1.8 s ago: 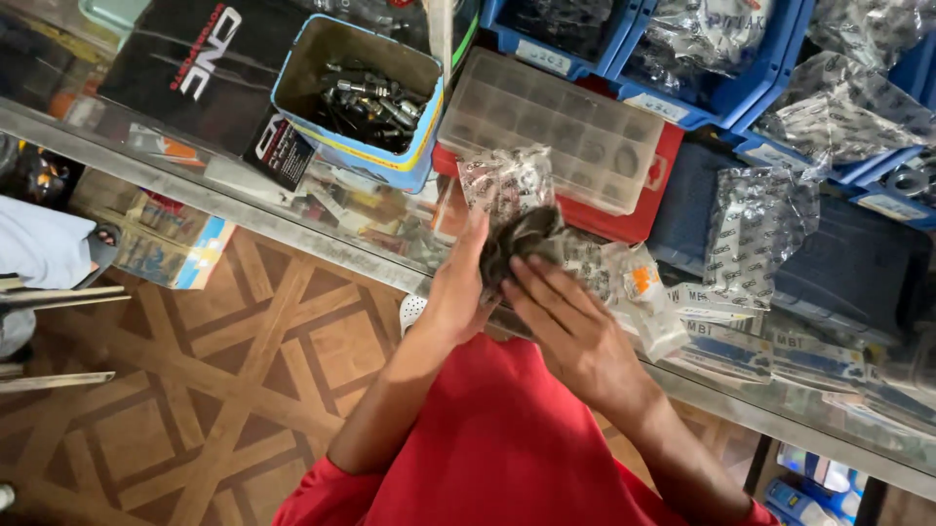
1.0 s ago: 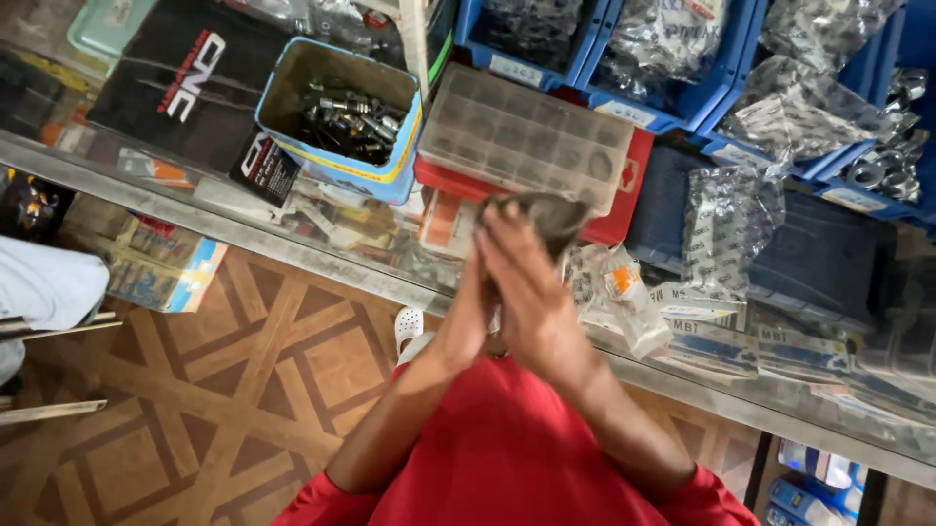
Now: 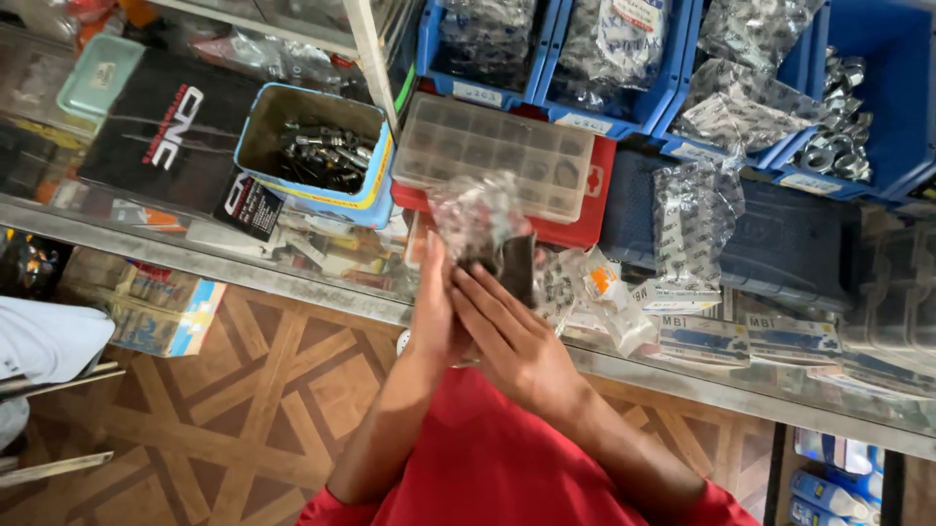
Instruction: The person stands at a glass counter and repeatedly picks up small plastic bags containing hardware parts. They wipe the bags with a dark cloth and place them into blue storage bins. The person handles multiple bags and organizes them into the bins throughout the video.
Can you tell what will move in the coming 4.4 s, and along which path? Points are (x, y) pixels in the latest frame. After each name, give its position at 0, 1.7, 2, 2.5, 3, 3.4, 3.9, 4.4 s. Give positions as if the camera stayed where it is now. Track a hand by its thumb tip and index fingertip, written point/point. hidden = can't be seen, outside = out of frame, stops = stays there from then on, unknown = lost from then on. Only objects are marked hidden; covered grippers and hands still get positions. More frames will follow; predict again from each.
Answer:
dark cloth: (505, 275) hidden (537, 227) (576, 296) (543, 253) (533, 238) (514, 247) (533, 263)
clear printed bag of metal parts: (477, 241) (492, 254) (514, 225) (568, 254) (539, 234) (516, 220) (516, 232) (510, 264)
left hand: (435, 242)/(473, 230) (467, 257)/(474, 246) (468, 239)/(523, 246) (556, 256)/(545, 231) (529, 254)/(524, 190) (460, 225)/(484, 205) (511, 245)/(519, 217) (488, 255)/(518, 260)
right hand: (486, 320)/(453, 290) (756, 296)/(710, 274) (517, 296)/(492, 246) (557, 289)/(593, 241) (525, 302)/(545, 223) (472, 336)/(480, 251) (465, 350)/(506, 225) (492, 321)/(537, 214)

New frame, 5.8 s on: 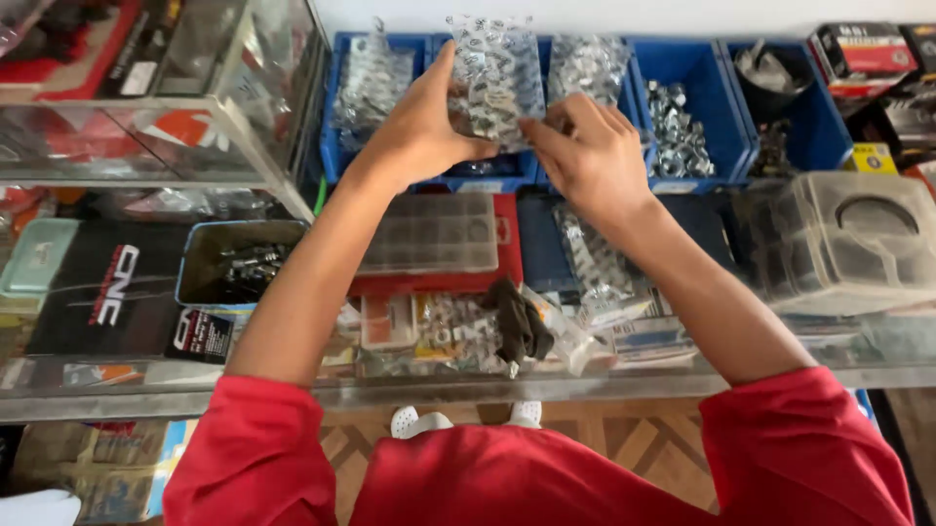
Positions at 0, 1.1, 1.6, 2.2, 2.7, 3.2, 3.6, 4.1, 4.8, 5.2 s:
dark cloth: (516, 321) (516, 321) (516, 321) (571, 275) (533, 266) (487, 262) (469, 267) (432, 330) (442, 329) (435, 308)
clear printed bag of metal parts: (494, 85) (487, 105) (455, 128) stops
clear printed bag of metal parts: (459, 330) (459, 330) (459, 330) (475, 336) (453, 293) (476, 300) (459, 307) (416, 293) (406, 293) (439, 340)
left hand: (489, 154)/(446, 42) (467, 156)/(472, 68) (455, 295)/(444, 257) (473, 354)/(443, 324) (444, 291)/(429, 280) (461, 290)/(480, 289) (458, 294)/(478, 326) (411, 307)/(428, 339) (401, 313)/(407, 290) (436, 337)/(451, 308)
right hand: (531, 135)/(525, 124) (516, 137)/(514, 105) (523, 348)/(516, 285) (582, 301)/(585, 267) (548, 289)/(544, 259) (502, 296)/(479, 262) (483, 308)/(462, 267) (449, 359)/(427, 325) (471, 334)/(445, 308) (460, 320)/(423, 286)

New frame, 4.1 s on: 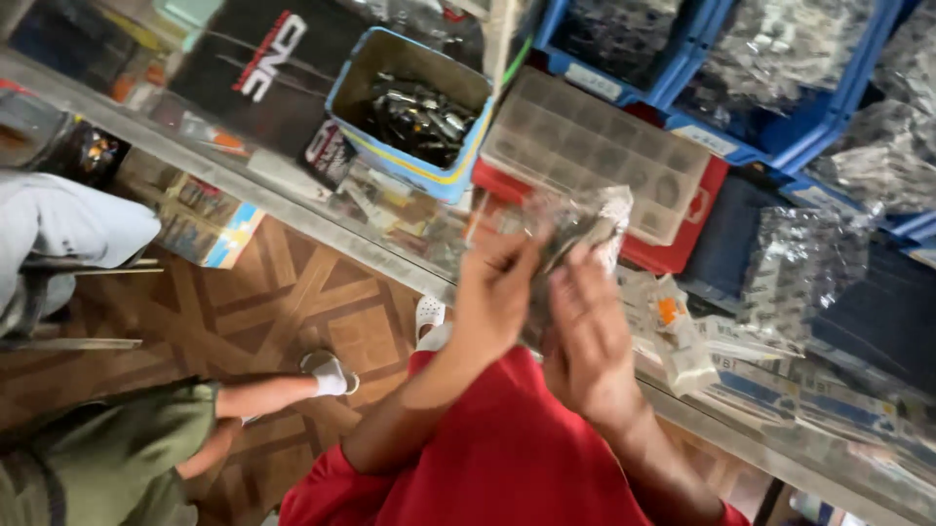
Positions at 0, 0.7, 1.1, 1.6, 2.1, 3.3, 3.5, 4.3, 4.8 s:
dark cloth: (553, 278) (562, 281) (571, 258) (582, 256) (577, 271) (530, 273) (566, 281) (637, 294) (602, 312)
clear printed bag of metal parts: (573, 237) (557, 225) (552, 291) (561, 287) (550, 259) (543, 230) (544, 248) (560, 257) (559, 248)
left hand: (549, 242)/(548, 288) (533, 241)/(548, 216) (547, 283)/(579, 260) (566, 270)/(588, 220) (541, 245)/(549, 202) (490, 243)/(511, 219) (532, 263)/(545, 243) (547, 308)/(527, 216) (525, 194)/(561, 181)
right hand: (553, 319)/(556, 272) (594, 308)/(585, 265) (597, 290)/(584, 232) (600, 291)/(600, 223) (592, 305)/(587, 256) (549, 335)/(531, 278) (592, 323)/(593, 266) (682, 338)/(666, 281) (650, 346)/(626, 311)

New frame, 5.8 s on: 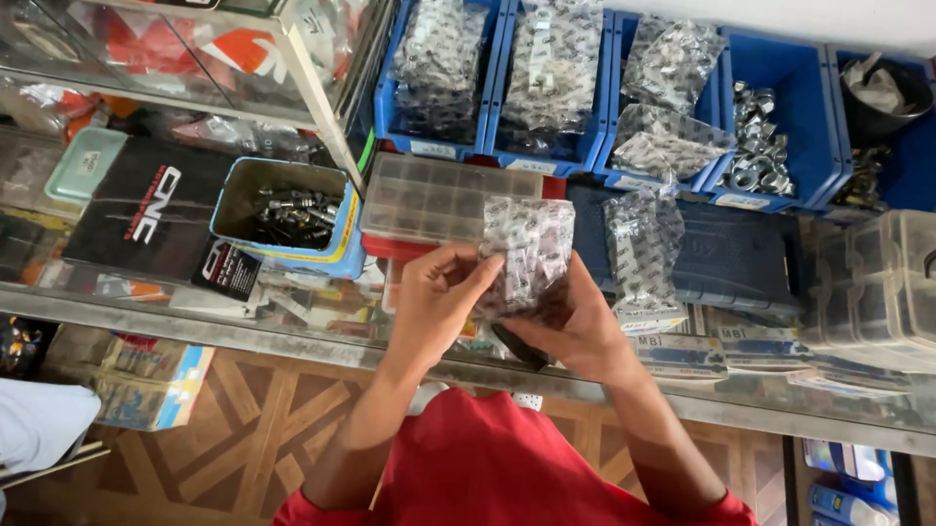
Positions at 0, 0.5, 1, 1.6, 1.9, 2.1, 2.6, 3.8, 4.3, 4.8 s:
dark cloth: (519, 343) (519, 343) (519, 343) (519, 343) (519, 343) (519, 343) (532, 322) (540, 321) (478, 273) (489, 263)
clear printed bag of metal parts: (525, 259) (524, 259) (573, 153) (564, 63) (558, 61) (556, 65) (551, 84) stops
small bag with orange sticker: (585, 327) (585, 327) (585, 327) (585, 327) (585, 327) (585, 327) (584, 318) (459, 298) (471, 292) (487, 316)
left hand: (510, 264)/(502, 272) (512, 235)/(501, 235) (560, 184)/(548, 148) (560, 69)/(538, 26) (576, 103)/(570, 44) (581, 104)/(570, 39) (559, 307)/(564, 268) (467, 284)/(463, 264) (483, 340)/(467, 261) (484, 367)/(486, 282)
right hand: (507, 331)/(522, 267) (509, 329)/(528, 264) (572, 227)/(640, 101) (574, 110)/(596, 50) (610, 129)/(626, 72) (649, 215)/(686, 228) (584, 342)/(603, 302) (528, 332)/(524, 309) (484, 316)/(466, 286) (507, 281)/(481, 258)

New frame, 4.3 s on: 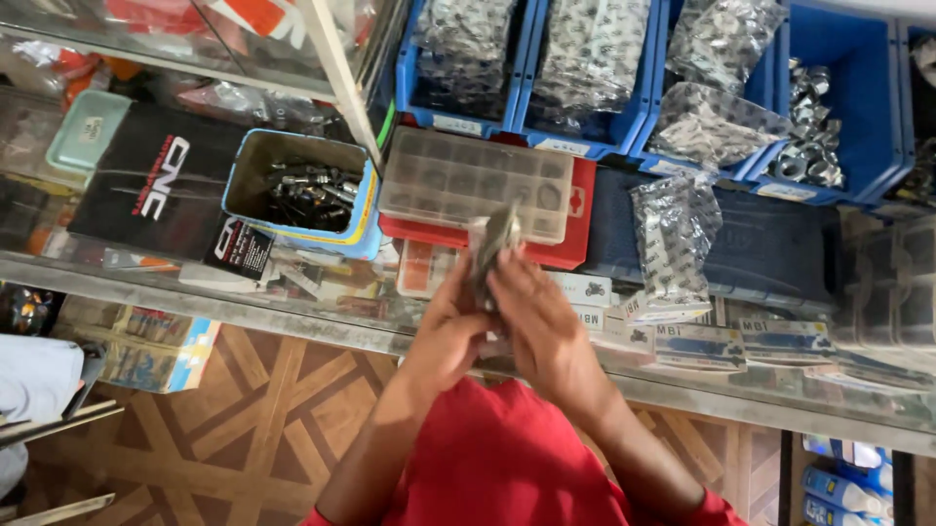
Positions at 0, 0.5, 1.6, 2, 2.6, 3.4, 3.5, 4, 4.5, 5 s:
dark cloth: (493, 256) (504, 246) (472, 329) (511, 320) (486, 351) (503, 318) (503, 311) (508, 302) (460, 314) (547, 326)
small bag with orange sticker: (487, 278) (503, 304) (480, 271) (485, 266) (469, 269) (504, 264) (504, 271) (504, 282) (451, 256) (577, 249)
left hand: (499, 329)/(484, 244) (497, 356)/(503, 268) (469, 272)/(487, 237) (461, 272)/(480, 245) (452, 263)/(458, 238) (483, 297)/(527, 257) (479, 304)/(526, 259) (501, 303)/(516, 268) (431, 250)/(460, 211) (540, 306)/(558, 211)
right hand: (504, 307)/(486, 274) (530, 270)/(504, 244) (503, 386)/(482, 354) (550, 308)/(526, 282) (508, 374)/(496, 357) (498, 397)/(500, 314) (480, 408)/(494, 300) (493, 333)/(490, 230) (476, 375)/(466, 338) (585, 308)/(603, 261)

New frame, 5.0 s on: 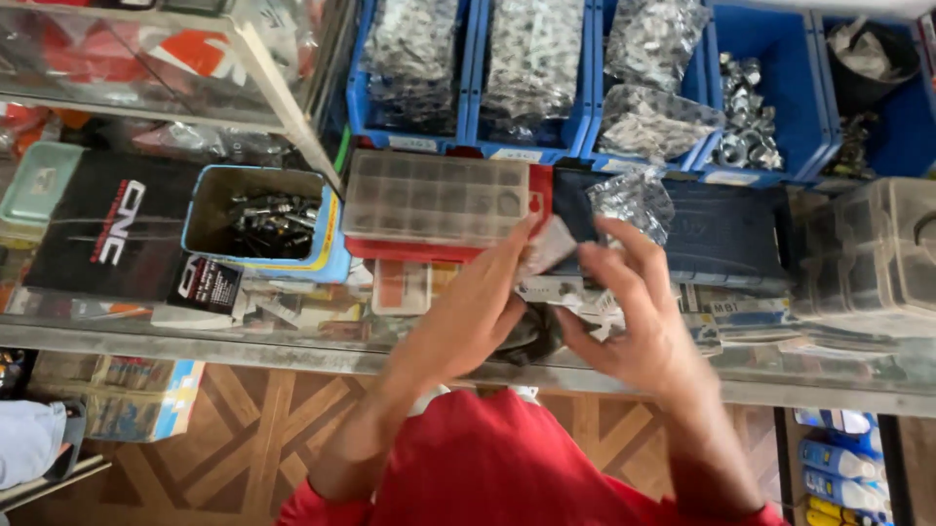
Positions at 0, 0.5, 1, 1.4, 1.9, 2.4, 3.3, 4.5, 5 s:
dark cloth: (526, 335) (526, 335) (526, 335) (526, 335) (526, 335) (544, 345) (553, 291) (506, 275) (473, 320)
small bag with orange sticker: (548, 248) (555, 163) (538, 116) (538, 117) (536, 138) stops
crinkled printed bag of metal parts: (633, 212) (633, 212) (633, 212) (633, 212) (632, 235) (589, 258) (510, 269) (526, 252) (478, 230)
left hand: (518, 307)/(524, 214) (525, 191)/(583, 86) (502, 123)/(548, 92) (498, 135)/(537, 91) (521, 252)/(488, 246) (548, 309)/(555, 289) (501, 329)/(487, 266) (501, 319)/(505, 269) (450, 249)/(445, 216)
right hand: (561, 305)/(570, 257) (565, 183)/(575, 160) (563, 120)/(563, 121) (599, 110)/(575, 112) (605, 281)/(660, 244) (559, 309)/(617, 271) (569, 301)/(571, 284) (536, 276)/(506, 237) (519, 335)/(481, 317)

